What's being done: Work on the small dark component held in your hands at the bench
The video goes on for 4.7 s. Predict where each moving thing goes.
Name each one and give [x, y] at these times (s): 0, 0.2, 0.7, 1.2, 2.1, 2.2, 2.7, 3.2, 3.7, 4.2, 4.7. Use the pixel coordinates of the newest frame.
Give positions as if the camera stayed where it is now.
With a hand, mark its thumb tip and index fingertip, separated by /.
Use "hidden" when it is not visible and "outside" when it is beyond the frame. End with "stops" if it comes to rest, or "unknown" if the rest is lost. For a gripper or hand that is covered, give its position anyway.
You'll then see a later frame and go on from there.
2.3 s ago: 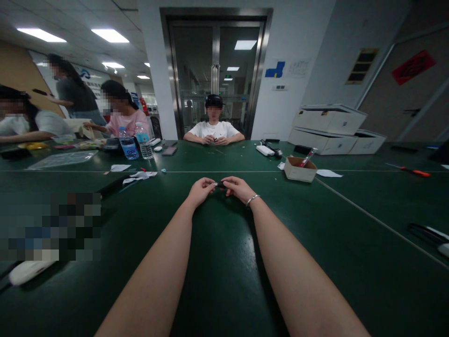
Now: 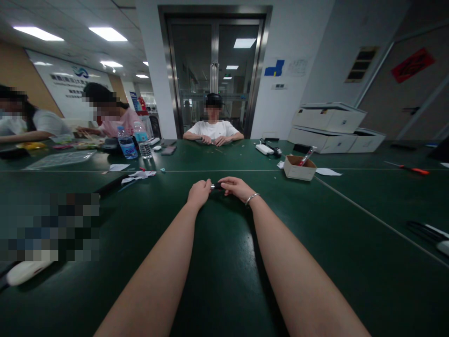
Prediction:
left hand: [210, 179]/[211, 192] [211, 178]/[211, 190] [211, 179]/[212, 191] [213, 183]/[212, 180] stops
right hand: [219, 186]/[219, 183] [220, 185]/[219, 182] [220, 186]/[219, 182] [220, 183]/[220, 181] [221, 185]/[220, 181] [221, 185]/[220, 181] [220, 185]/[220, 181] [221, 182]/[221, 183] [221, 184]/[222, 176] [221, 185]/[224, 172] [221, 186]/[224, 172]

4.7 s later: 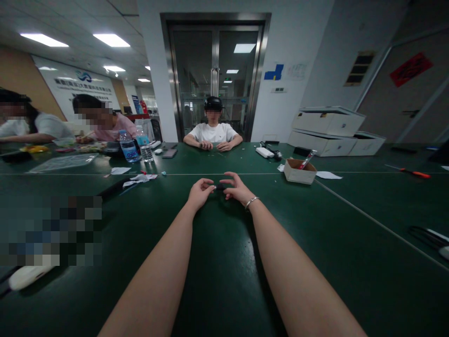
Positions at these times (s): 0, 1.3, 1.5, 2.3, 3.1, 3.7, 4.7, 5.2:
left hand: [215, 187]/[213, 183] [214, 184]/[211, 185] [213, 182]/[212, 185] [217, 188]/[216, 185] [214, 184]/[213, 193] stops
right hand: [221, 189]/[224, 176] [220, 187]/[219, 183] stops

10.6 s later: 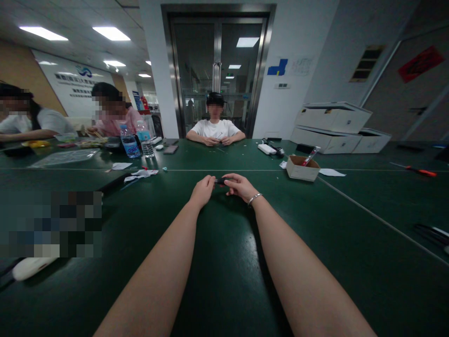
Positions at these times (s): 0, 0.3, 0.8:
left hand: [214, 177]/[214, 187] [216, 182]/[216, 182] [217, 178]/[216, 178]

